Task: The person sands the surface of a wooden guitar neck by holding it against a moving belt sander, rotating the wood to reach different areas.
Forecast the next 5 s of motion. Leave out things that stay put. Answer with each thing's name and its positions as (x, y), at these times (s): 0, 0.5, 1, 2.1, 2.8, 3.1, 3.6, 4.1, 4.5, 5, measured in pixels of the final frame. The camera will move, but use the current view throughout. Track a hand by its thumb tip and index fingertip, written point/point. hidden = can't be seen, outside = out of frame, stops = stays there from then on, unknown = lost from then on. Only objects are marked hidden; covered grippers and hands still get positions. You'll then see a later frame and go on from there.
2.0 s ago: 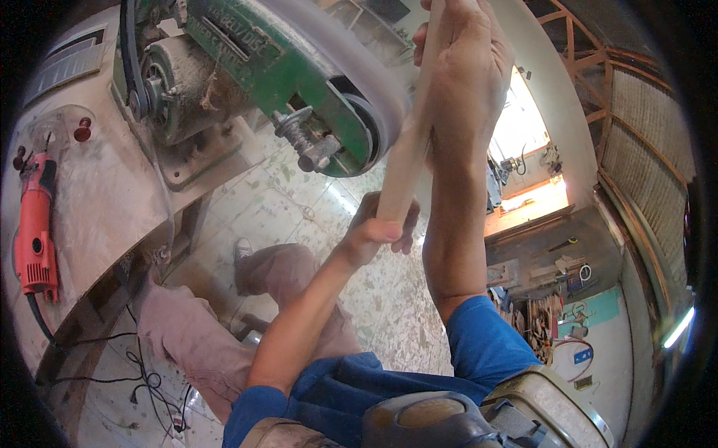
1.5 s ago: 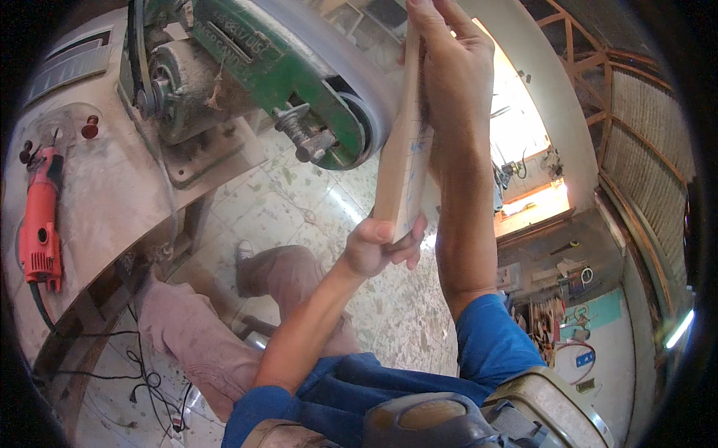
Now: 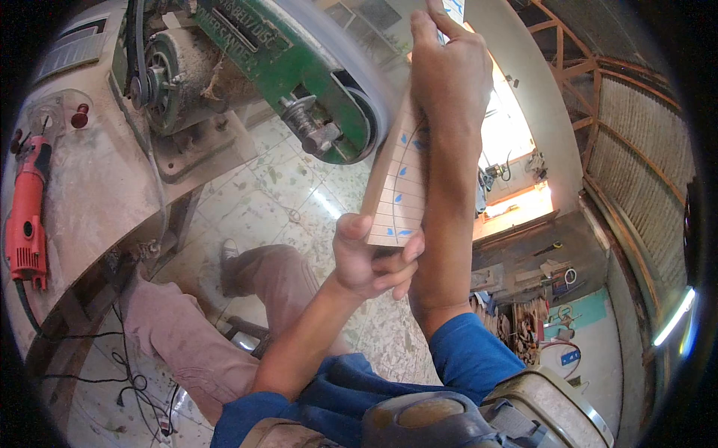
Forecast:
wooden guitar neck: (408, 128) (404, 134) (467, 216) (395, 175) (386, 167) (388, 169) (386, 167) (392, 166) stops
left hand: (350, 213)/(414, 251) (340, 198)/(407, 243) (392, 260)/(391, 225) (317, 241)/(311, 231) (315, 238)/(312, 219) (308, 234)/(308, 215) (307, 230)/(309, 214) (311, 229)/(313, 219) (317, 230)/(319, 222) (321, 241)/(330, 233)
right hand: (425, 16)/(436, 10) (433, 29)/(455, 17) (458, 181)/(443, 177) (514, 140)/(489, 100) (508, 111)/(483, 78) (504, 113)/(487, 81) (496, 111)/(484, 81) (496, 109)/(483, 80) (491, 108)/(485, 75) (481, 99)/(474, 76)

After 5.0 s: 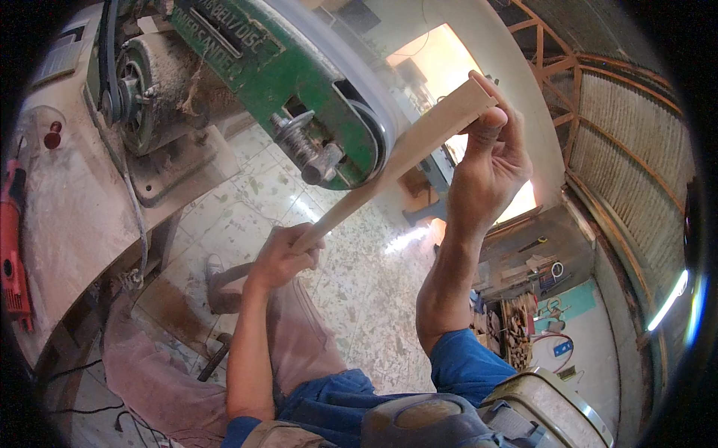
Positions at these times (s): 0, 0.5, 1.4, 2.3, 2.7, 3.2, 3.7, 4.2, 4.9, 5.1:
left hand: (309, 259)/(318, 249) (316, 267)/(326, 254) (308, 267)/(324, 255) (308, 252)/(312, 244) (297, 238)/(293, 221) (300, 239)/(298, 225) (310, 239)/(307, 229) (311, 240)/(311, 233) stops
right hand: (486, 110)/(474, 83) (469, 104)/(469, 85) (453, 105)/(469, 98) (474, 113)/(476, 92) (519, 137)/(495, 92) (518, 147)/(491, 94) (512, 133)/(491, 85) (509, 132)/(486, 81) (497, 115)/(476, 80) (493, 115)/(479, 80)

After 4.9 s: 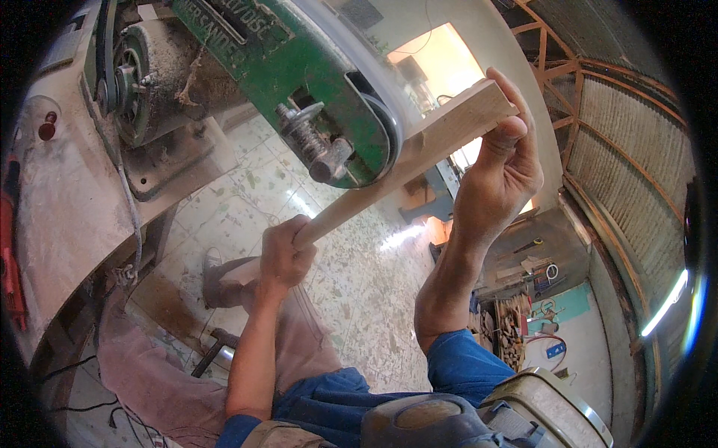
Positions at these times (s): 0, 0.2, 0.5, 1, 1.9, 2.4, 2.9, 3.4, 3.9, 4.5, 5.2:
wooden guitar neck: (394, 176) (395, 176) (395, 173) (391, 174) (387, 186) (382, 189) (381, 182) (388, 174) (382, 181) (388, 184) (392, 185)
left hand: (310, 238)/(309, 233) (311, 239)/(311, 235) (313, 241)/(313, 237) (315, 253)/(318, 246) (306, 267)/(316, 259) (301, 269)/(316, 260) (306, 260)/(312, 253) (299, 236)/(295, 221) (298, 233)/(292, 219) (304, 234)/(302, 224) (309, 234)/(305, 228)
right hand: (510, 120)/(489, 82) (506, 119)/(491, 82) (502, 117)/(492, 83) (489, 109)/(486, 86) (465, 110)/(480, 101) (457, 113)/(477, 106) (462, 118)/(478, 101) (521, 142)/(494, 92) (517, 150)/(492, 93) (516, 154)/(502, 95) (509, 146)/(505, 93)

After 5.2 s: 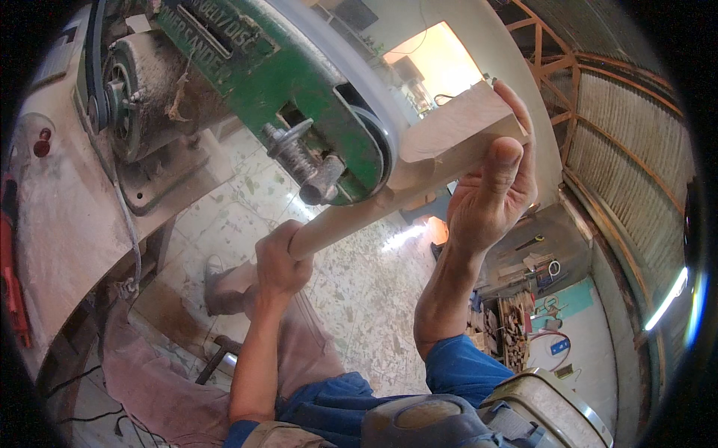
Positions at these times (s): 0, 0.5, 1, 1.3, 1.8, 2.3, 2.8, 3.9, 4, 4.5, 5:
wooden guitar neck: (388, 193) (391, 186) (394, 182) (392, 180) (391, 179) (396, 192) (399, 190) (397, 174) (398, 175) (393, 181) (389, 187)
left hand: (307, 242)/(303, 236) (308, 245)/(307, 236) (311, 247)/(308, 242) (314, 249)/(311, 245) (310, 247)/(310, 240) (316, 248)/(304, 237) (316, 249)/(313, 240) (324, 258)/(325, 253) (325, 259)/(327, 255) (324, 270)/(330, 264) (317, 278)/(324, 270)
right hand: (507, 152)/(502, 95) (501, 139)/(491, 88) (493, 129)/(485, 85) (483, 121)/(484, 82) (490, 120)/(480, 80) (525, 139)/(500, 75) (514, 123)/(492, 71) (490, 106)/(472, 68) (481, 104)/(475, 70) (459, 93)/(473, 76) (464, 99)/(475, 86)

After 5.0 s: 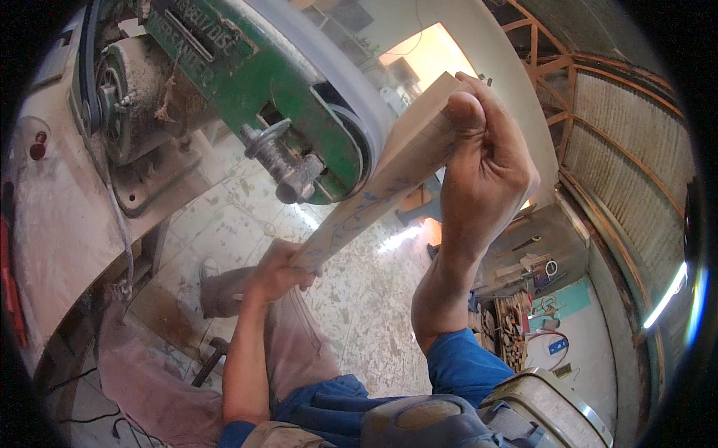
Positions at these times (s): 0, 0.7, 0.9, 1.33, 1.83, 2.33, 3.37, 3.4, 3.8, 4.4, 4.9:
wooden guitar neck: (379, 188) (373, 199) (373, 199) (368, 201) (408, 187) (466, 189) (500, 211) (502, 210) (492, 152) (462, 111) (444, 100)
left hand: (310, 280)/(317, 272) (302, 284)/(313, 276) (298, 284)/(312, 275) (296, 285)/(310, 276) (349, 254)/(329, 235) (362, 250)/(353, 212) (396, 269)/(381, 236) (399, 270)/(383, 236) (405, 255)/(377, 217) (393, 235)/(356, 201) (386, 230)/(350, 204)
right hand: (453, 97)/(464, 84) (448, 112)/(464, 94) (446, 119)/(464, 99) (442, 135)/(460, 109) (414, 206)/(395, 185) (480, 172)/(461, 166) (511, 234)/(520, 199) (522, 235)/(545, 202) (545, 136)/(519, 87) (521, 62)/(488, 30) (498, 40)/(466, 13)

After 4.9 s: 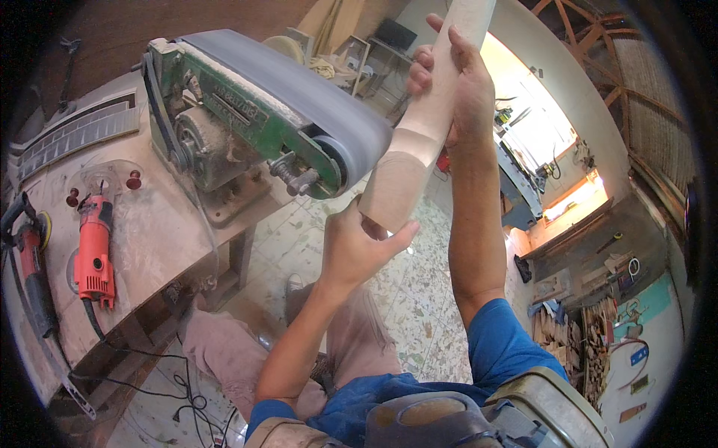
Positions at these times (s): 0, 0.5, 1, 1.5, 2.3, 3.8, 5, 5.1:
wooden guitar neck: (433, 106) (421, 110) (414, 110) (416, 113) (411, 117) (400, 120) (393, 135) (392, 134)
left hand: (414, 226)/(386, 208) (415, 227)/(391, 199) (420, 225)/(399, 197) (422, 225)/(404, 199) (421, 228)/(409, 205) (409, 236)/(420, 221) (396, 234)/(433, 227) (395, 234)/(436, 230)
right hand: (455, 36)/(429, 23) (440, 29)/(411, 20) (421, 17)/(396, 19) (416, 18)/(400, 23) (408, 16)/(393, 18) (392, 21)/(378, 47) (354, 24)/(359, 5) (347, 28)/(355, 7)

